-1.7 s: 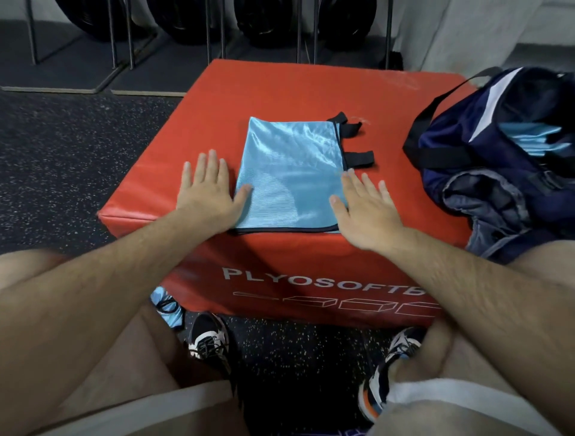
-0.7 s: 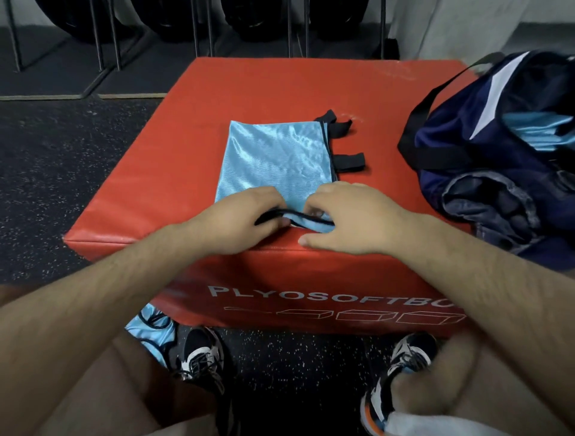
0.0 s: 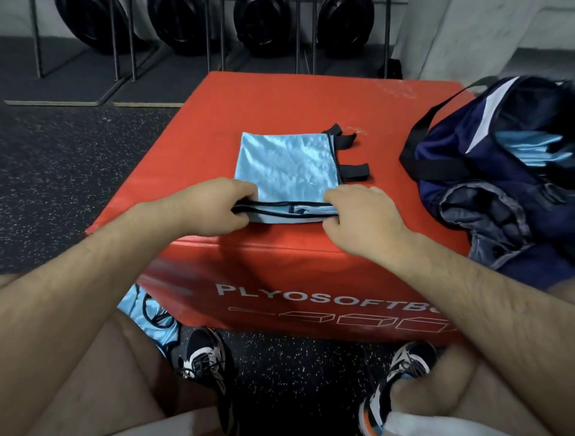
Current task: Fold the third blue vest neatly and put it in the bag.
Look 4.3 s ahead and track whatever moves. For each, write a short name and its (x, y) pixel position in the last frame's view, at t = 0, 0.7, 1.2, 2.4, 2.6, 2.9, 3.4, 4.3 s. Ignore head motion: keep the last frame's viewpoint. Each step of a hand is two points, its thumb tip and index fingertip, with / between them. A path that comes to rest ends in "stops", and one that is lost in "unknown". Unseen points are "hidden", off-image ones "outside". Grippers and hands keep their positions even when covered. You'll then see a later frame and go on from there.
light blue sports vest: (287, 175) (283, 193) (284, 188) (287, 187) (288, 189) (283, 193) (292, 177) (295, 157)
left hand: (246, 215)/(249, 208) (244, 161)/(245, 168) (246, 161)/(228, 154) (288, 178)/(285, 157) (284, 182)/(282, 162) (261, 174)/(262, 157) (250, 171)/(256, 167) (302, 190)/(286, 197)
right hand: (331, 212)/(333, 210) (334, 162)/(333, 158) (325, 159)/(317, 144) (292, 177)/(293, 155) (293, 181)/(300, 159) (299, 181)/(312, 158) (279, 211)/(279, 206) (321, 195)/(319, 188)

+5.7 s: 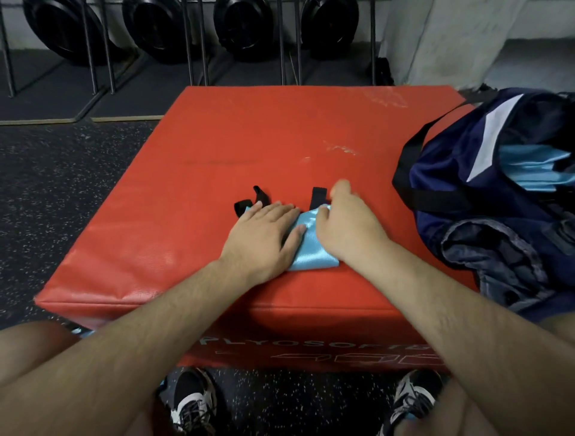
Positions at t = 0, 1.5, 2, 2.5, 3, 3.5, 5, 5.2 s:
light blue sports vest: (305, 241) (288, 246) (294, 256) (306, 187) (329, 158) (415, 145) (566, 137) (566, 110)
navy duffel bag: (499, 193) (499, 193) (499, 193) (499, 193) (499, 193) (499, 193) (494, 220) (499, 212)
left hand: (302, 228)/(297, 210) (278, 227)/(279, 203) (280, 233)/(264, 186) (297, 185)/(258, 148) (314, 166)/(318, 137) (398, 146)/(410, 113) (504, 129)/(508, 113) (504, 120)/(512, 108)
right hand: (327, 206)/(331, 197) (286, 220)/(279, 196) (286, 237)/(301, 237) (305, 166)/(312, 156) (350, 145)/(374, 131) (449, 114)/(418, 100) (521, 134)/(539, 125) (516, 117)/(543, 91)

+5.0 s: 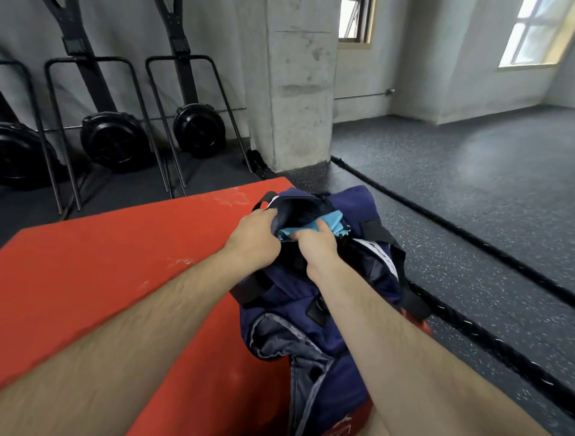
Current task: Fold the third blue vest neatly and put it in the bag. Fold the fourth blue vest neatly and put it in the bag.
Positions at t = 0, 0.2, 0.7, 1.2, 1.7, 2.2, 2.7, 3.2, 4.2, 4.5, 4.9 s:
light blue sports vest: (319, 225) (313, 206) (324, 217) hidden hidden hidden hidden hidden hidden hidden hidden
navy duffel bag: (319, 288) (316, 283) (307, 282) (316, 262) stops
left hand: (262, 238)/(269, 222) (260, 232)/(269, 219) (262, 232)/(272, 212) (255, 237)/(255, 244) outside outside outside outside unknown
right hand: (285, 233)/(307, 217) (283, 219)/(299, 195) (297, 226)/(301, 223) (265, 230)/(273, 234) outside outside outside outside unknown

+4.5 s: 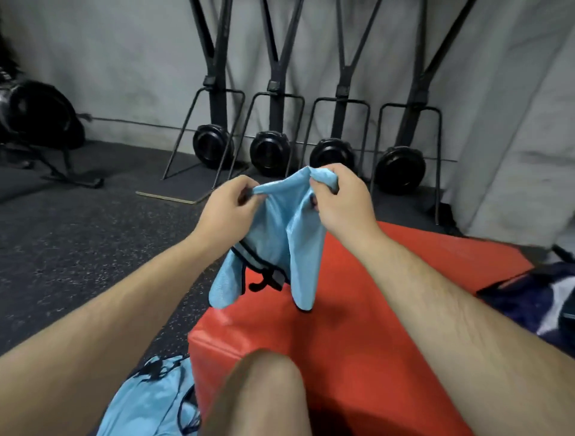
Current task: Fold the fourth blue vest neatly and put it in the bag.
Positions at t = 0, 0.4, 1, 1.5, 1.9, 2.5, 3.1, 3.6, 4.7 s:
light blue sports vest: (279, 234) (384, 291) (384, 320) (395, 324) (401, 319) (407, 327) (420, 327) (423, 322) (406, 352)
left hand: (266, 191)/(265, 197) (362, 254)/(363, 254) (360, 297)/(357, 279) (389, 274)/(393, 272) (395, 257)/(396, 262) (394, 284)/(386, 285) (397, 289)/(405, 287) (399, 266)/(400, 266) (394, 300)/(391, 284)
right hand: (318, 178)/(316, 182) (412, 266)/(413, 270) (395, 302)/(398, 296) (402, 279)/(408, 290) (404, 283)/(416, 283) (414, 297)/(408, 270) (425, 296)/(410, 262) (420, 293)/(434, 298) (392, 297)/(392, 289)

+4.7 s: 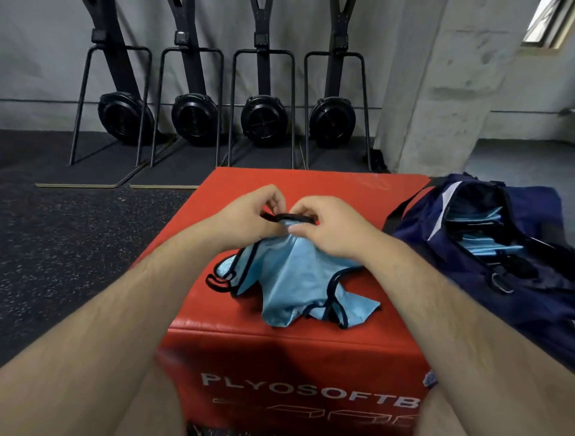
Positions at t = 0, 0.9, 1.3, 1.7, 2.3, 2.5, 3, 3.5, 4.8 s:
light blue sports vest: (292, 274) (318, 258) (318, 274) (327, 260) (340, 257) (337, 274) (337, 244) (326, 188) (270, 195)
left hand: (290, 230)/(284, 215) (292, 218)/(279, 219) (310, 217)/(308, 218) (310, 205)/(298, 215) (319, 215)/(314, 217) (333, 209)/(332, 207) (291, 182)/(289, 186) (212, 38)/(235, 40) (192, 68)/(199, 79)
right hand: (287, 228)/(287, 220) (331, 196)/(319, 197) (300, 226)/(294, 197) (358, 205)/(345, 190) (374, 190)/(366, 188) (336, 224)/(340, 181) (397, 156)/(381, 158) (433, 53)/(433, 64) (374, 108)/(355, 110)

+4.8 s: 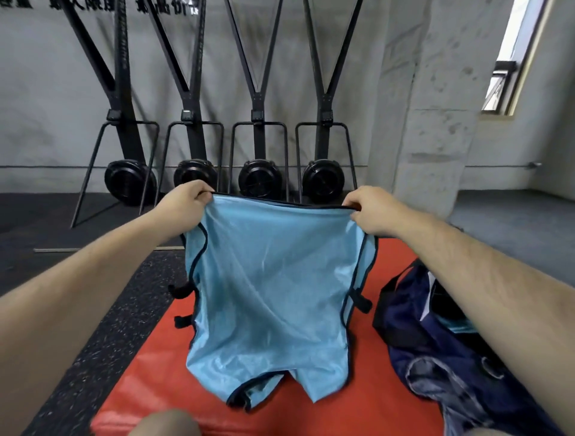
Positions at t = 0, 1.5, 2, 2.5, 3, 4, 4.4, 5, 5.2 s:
light blue sports vest: (274, 292) (278, 268) (272, 282) (277, 298) (271, 302) (266, 213) (274, 301) (269, 284) (270, 288)
left hand: (210, 190)/(214, 197) (189, 197)/(212, 199) (186, 206)/(198, 212) (208, 244)/(189, 238) (192, 239)/(164, 239) (193, 216)/(203, 204) (222, 349)/(231, 335) (220, 318)/(231, 305) (216, 332)/(228, 318)
right hand: (359, 214)/(343, 215) (364, 210)/(350, 219) (379, 216)/(359, 222) (374, 237)/(363, 231) (357, 251)/(370, 253) (335, 214)/(322, 207) (327, 343)/(318, 327) (307, 318)/(307, 304) (312, 330)/(313, 317)

